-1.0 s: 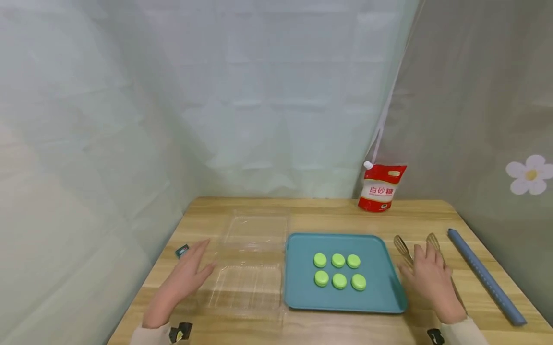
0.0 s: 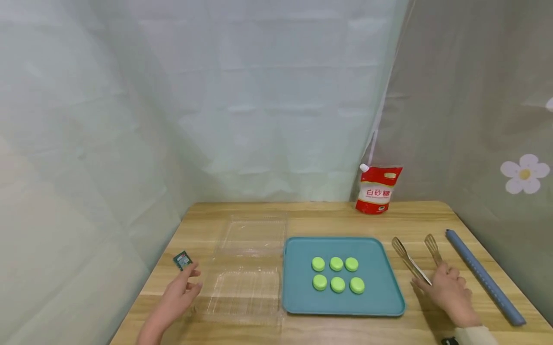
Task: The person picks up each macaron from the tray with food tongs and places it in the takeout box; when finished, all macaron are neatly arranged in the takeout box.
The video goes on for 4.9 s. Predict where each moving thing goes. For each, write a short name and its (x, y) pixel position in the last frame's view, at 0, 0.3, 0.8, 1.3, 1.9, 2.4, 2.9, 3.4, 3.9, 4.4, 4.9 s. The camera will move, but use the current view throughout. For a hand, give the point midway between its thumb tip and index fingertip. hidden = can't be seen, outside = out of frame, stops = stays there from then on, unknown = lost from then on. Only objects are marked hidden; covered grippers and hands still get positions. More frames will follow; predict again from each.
metal food tongs: (435, 276) (436, 276) (434, 276) (435, 274) (436, 268) (421, 265) (405, 264) (394, 266) (392, 266) (395, 261) (387, 251)
green macaron: (352, 264) (352, 264) (352, 264) (352, 264) (352, 264) (352, 264) (352, 264) (352, 264) (352, 262) (353, 257) (344, 248)
left hand: (190, 274) (188, 279) (188, 284) stops
right hand: (419, 274) (420, 278) (420, 278) (426, 275) (430, 273) (418, 275) (404, 277) (392, 278) (391, 280) (393, 274) (383, 263)

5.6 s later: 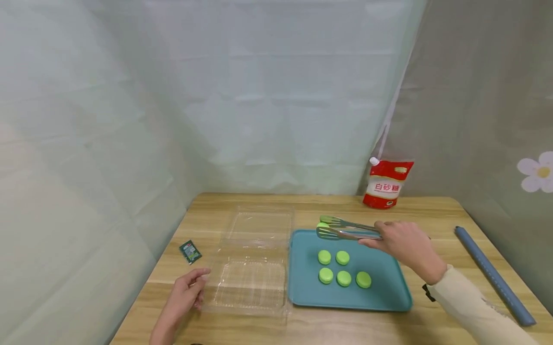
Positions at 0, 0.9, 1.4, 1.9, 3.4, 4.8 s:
metal food tongs: (368, 233) (317, 231) (287, 237) (273, 251) (269, 260) (310, 246)
green macaron: (323, 228) (273, 230) (247, 241) (236, 257) (235, 270) (236, 271)
right hand: (363, 245) (315, 242) (288, 250) (274, 261) (266, 270) (309, 256)

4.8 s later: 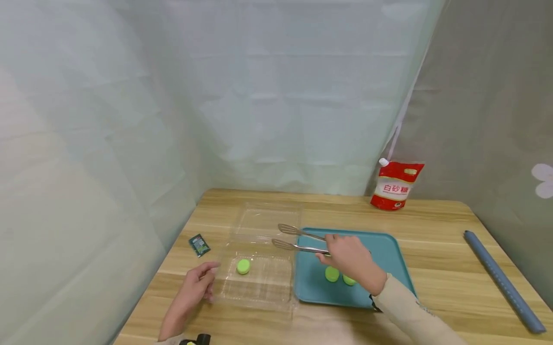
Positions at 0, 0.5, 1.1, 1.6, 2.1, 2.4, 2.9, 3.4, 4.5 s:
metal food tongs: (317, 244) (336, 243) (357, 247) (380, 257) (392, 262) (393, 263) (393, 260) (382, 252) (324, 239)
green macaron: (348, 257) (348, 257) (348, 257) (348, 257) (348, 257) (349, 255) (348, 252) (337, 246) (283, 239)
right hand: (316, 254) (334, 252) (353, 257) (375, 267) (392, 274) (391, 277) (392, 272) (381, 265) (326, 252)

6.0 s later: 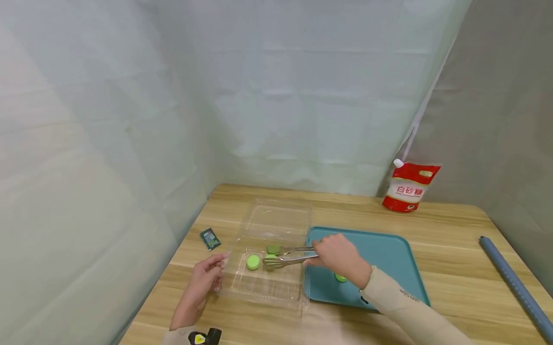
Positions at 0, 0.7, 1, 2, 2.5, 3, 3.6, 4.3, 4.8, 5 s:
metal food tongs: (305, 254) (308, 253) (315, 252) (363, 250) (383, 259) (384, 261) (385, 263) (382, 257) (379, 252) (374, 251)
green macaron: (341, 256) (341, 256) (341, 256) (341, 256) (341, 256) (342, 255) (341, 256) (337, 251) (332, 246) (326, 243)
right hand: (306, 263) (309, 263) (315, 262) (361, 263) (379, 270) (381, 274) (381, 275) (380, 269) (375, 265) (372, 264)

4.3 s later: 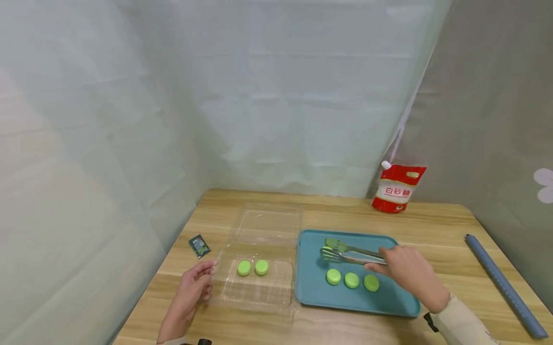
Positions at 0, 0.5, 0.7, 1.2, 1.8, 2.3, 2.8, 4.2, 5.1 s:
metal food tongs: (372, 258) (369, 253) (364, 252) (349, 251) (323, 254) (313, 255) (306, 257) (327, 257) (365, 268)
green macaron: (327, 253) (322, 248) (317, 246) (301, 249) (281, 258) (278, 264) stops
right hand: (370, 270) (366, 266) (362, 265) (347, 265) (324, 265) (314, 266) (307, 265) (327, 270) (360, 281)

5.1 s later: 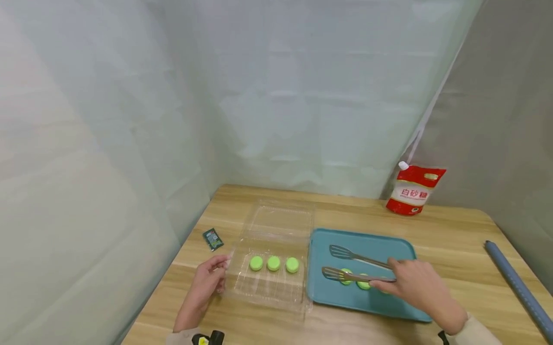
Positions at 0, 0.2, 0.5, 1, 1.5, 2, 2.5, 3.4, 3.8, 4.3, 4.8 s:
metal food tongs: (378, 270) (383, 275) (388, 276) (388, 277) (384, 274) (386, 264) (383, 260) (381, 269) (380, 264) (364, 259) (333, 258)
green macaron: (346, 276) (346, 276) (346, 276) (345, 275) (340, 272) (337, 259) (334, 274) (332, 268) (330, 262) (312, 258) (283, 260)
right hand: (373, 282) (380, 287) (385, 287) (386, 289) (384, 288) (383, 279) (377, 274) (377, 284) (378, 278) (366, 274) (334, 272)

